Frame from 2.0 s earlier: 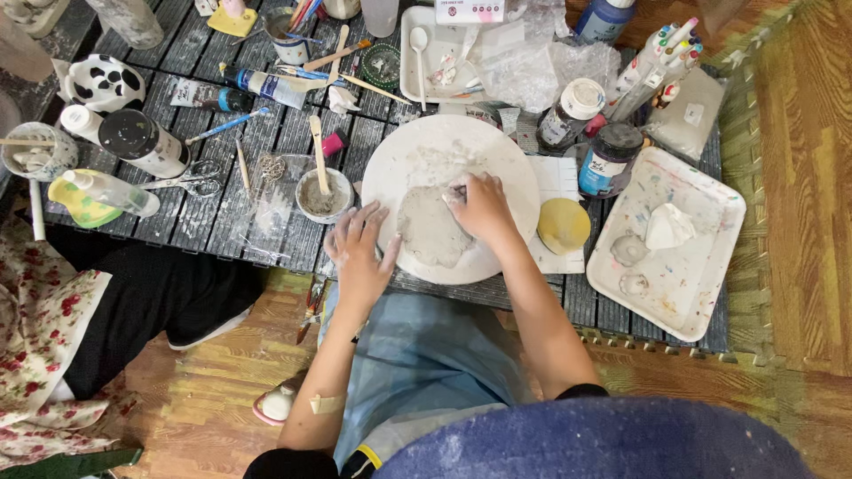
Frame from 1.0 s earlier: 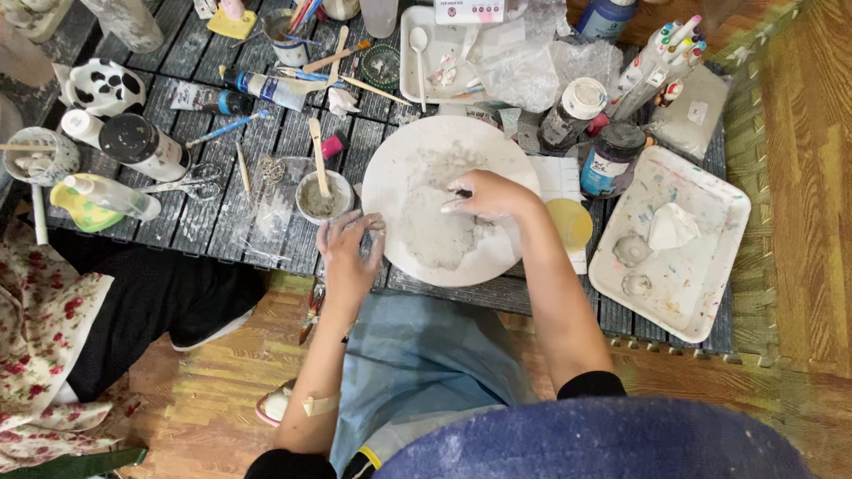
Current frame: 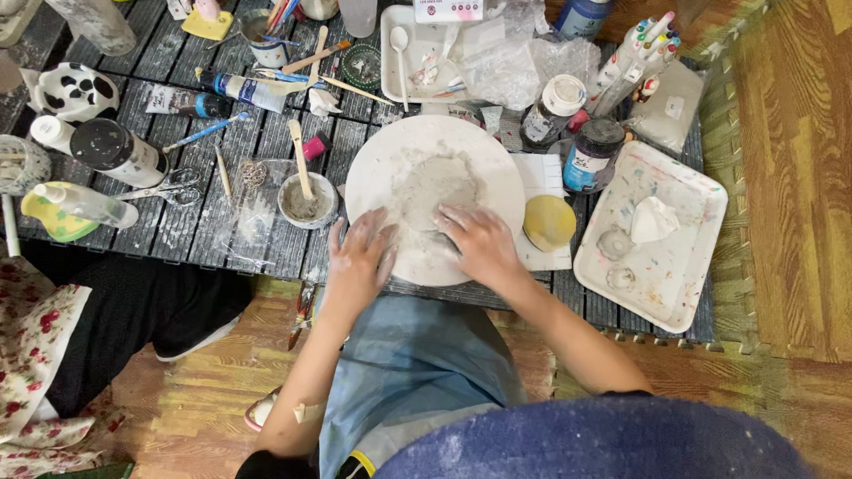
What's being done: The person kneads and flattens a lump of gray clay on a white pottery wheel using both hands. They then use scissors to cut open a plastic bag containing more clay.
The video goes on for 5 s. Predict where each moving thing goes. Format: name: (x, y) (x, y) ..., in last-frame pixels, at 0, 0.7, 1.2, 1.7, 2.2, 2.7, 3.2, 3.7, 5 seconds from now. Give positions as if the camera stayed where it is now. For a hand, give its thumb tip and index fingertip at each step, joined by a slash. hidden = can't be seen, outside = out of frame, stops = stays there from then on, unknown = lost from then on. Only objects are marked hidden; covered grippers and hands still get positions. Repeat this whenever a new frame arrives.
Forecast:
flat gray clay slab: (441, 194) (434, 197) (427, 197) (422, 198) (417, 203) (418, 207) (424, 203) (424, 205) (432, 192)
left hand: (392, 251)/(391, 228) (432, 247)/(419, 198) (426, 243)/(406, 179) (413, 238)/(413, 179) (419, 234)/(414, 183) (428, 248)/(410, 189) (428, 247)/(407, 185) (429, 245)/(406, 179) (439, 252)/(416, 201)
right hand: (440, 241)/(438, 215) (427, 177)/(428, 144) (453, 180)/(440, 153) (427, 231)/(421, 177) (424, 215)/(423, 178) (414, 214)/(424, 181) (431, 215)/(431, 169) (428, 212)/(431, 168) (446, 184)/(445, 157)

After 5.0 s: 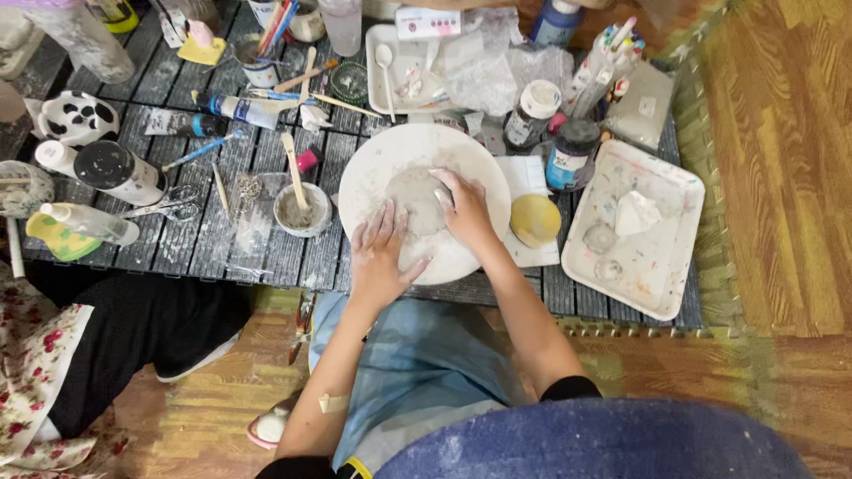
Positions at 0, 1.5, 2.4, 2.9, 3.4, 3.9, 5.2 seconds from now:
left hand: (428, 258)/(403, 210) (413, 277)/(396, 246) (411, 262)/(376, 219) (410, 261)/(376, 218) (413, 273)/(380, 234) (427, 280)/(387, 243) (425, 282)/(395, 242)
right hand: (432, 192)/(430, 166) (421, 205)/(419, 178) (409, 169)/(421, 130) (416, 209)/(429, 147) (425, 177)/(451, 129) (419, 179)/(441, 136) (442, 161)/(460, 131)

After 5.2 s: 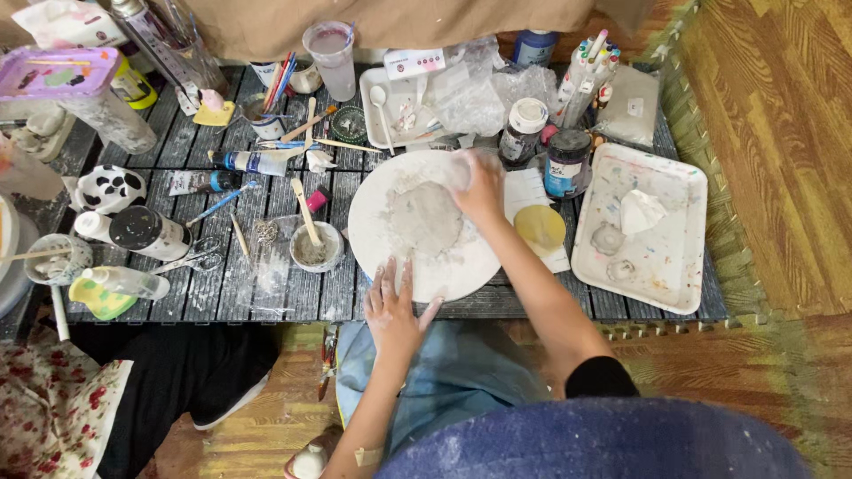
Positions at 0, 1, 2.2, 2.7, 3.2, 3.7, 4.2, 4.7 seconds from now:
flat gray clay slab: (426, 218) (430, 221) (435, 217) (433, 217) (434, 217) (433, 218) (451, 199) (456, 208)
left hand: (439, 298)/(406, 262) (441, 306)/(406, 267) (440, 304)/(408, 264) (440, 304)/(407, 265) (440, 305)/(408, 265) (440, 305)/(407, 266) (441, 307)/(407, 266) (436, 222)/(441, 212)
right hand: (444, 183)/(457, 154) (449, 206)/(451, 191) (465, 245)/(445, 236) (459, 250)/(438, 241) (458, 245)/(435, 230) (450, 243)/(430, 229) (465, 186)/(462, 164) (488, 194)/(470, 186)

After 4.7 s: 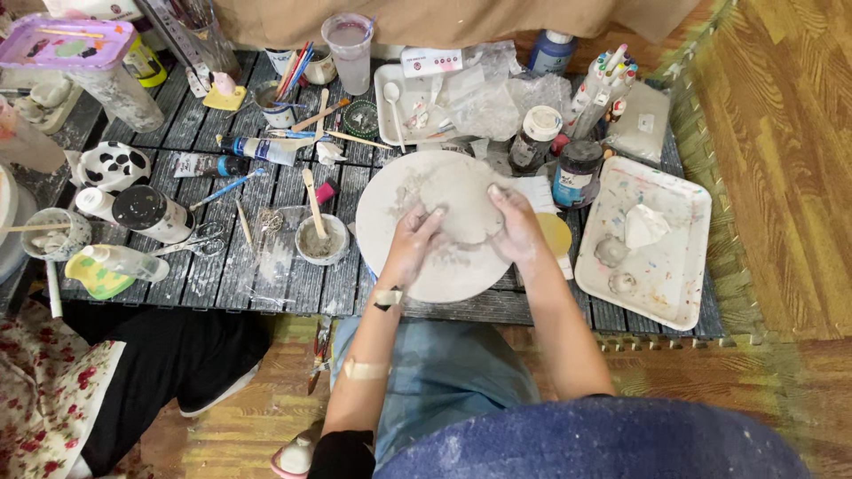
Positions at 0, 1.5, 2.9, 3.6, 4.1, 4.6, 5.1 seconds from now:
flat gray clay slab: (459, 202) (431, 210) (434, 222) (478, 190) (428, 226) stops
left hand: (439, 215)/(444, 206) (420, 215)/(420, 200) (424, 223)/(422, 202) (391, 210)/(390, 185) (356, 210)/(366, 185) (339, 215)/(360, 186) (337, 215)/(362, 184)
right hand: (493, 191)/(475, 181) (450, 211)/(458, 184) (468, 203)/(466, 190) (493, 192)/(504, 175) (434, 225)/(434, 196) (405, 220)/(410, 179) (404, 230)/(388, 197)

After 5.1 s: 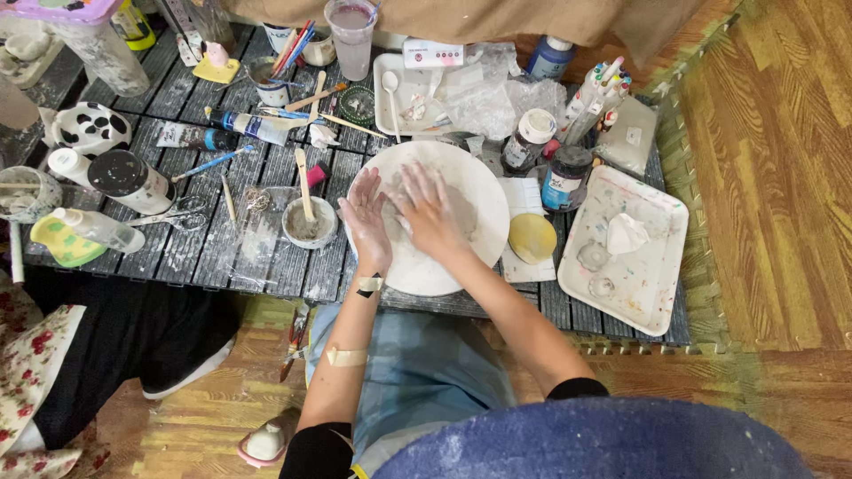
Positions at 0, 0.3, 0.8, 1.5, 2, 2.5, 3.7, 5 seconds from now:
left hand: (340, 198)/(366, 170) (336, 198)/(364, 169) (342, 197)/(371, 176) (344, 200)/(363, 178) (339, 200)/(359, 181) (391, 174)/(393, 166) (469, 208)/(473, 179) (404, 270)/(387, 236)
right hand: (401, 220)/(389, 186) (387, 218)/(369, 193) (475, 159)/(461, 158) (392, 178)/(401, 135) (421, 153)/(442, 120) (445, 176)/(452, 155) (478, 174)/(481, 161) (433, 247)/(426, 224)

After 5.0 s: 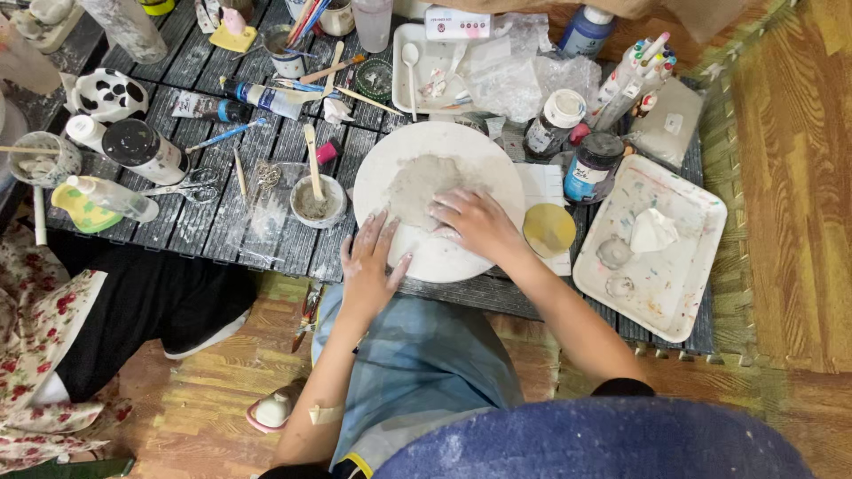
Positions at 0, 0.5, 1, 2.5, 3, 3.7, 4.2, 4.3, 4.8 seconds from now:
flat gray clay slab: (426, 192) (421, 187) (417, 185) (443, 210) (436, 209) (435, 212) (438, 212) (439, 211) (459, 190)
left hand: (409, 257)/(393, 221) (412, 262)/(386, 222) (413, 263)/(379, 222) (422, 220)/(424, 212) (395, 215)/(409, 221) (397, 208)/(405, 204) (400, 211)/(407, 208) (395, 208)/(407, 205) (400, 213)/(400, 190)
right hand: (441, 234)/(435, 209) (442, 230)/(429, 207) (442, 222)/(425, 205) (467, 214)/(468, 190) (461, 214)/(466, 192) (458, 216)/(461, 195) (461, 217)/(467, 194) (463, 216)/(469, 193) (486, 192)/(498, 169)

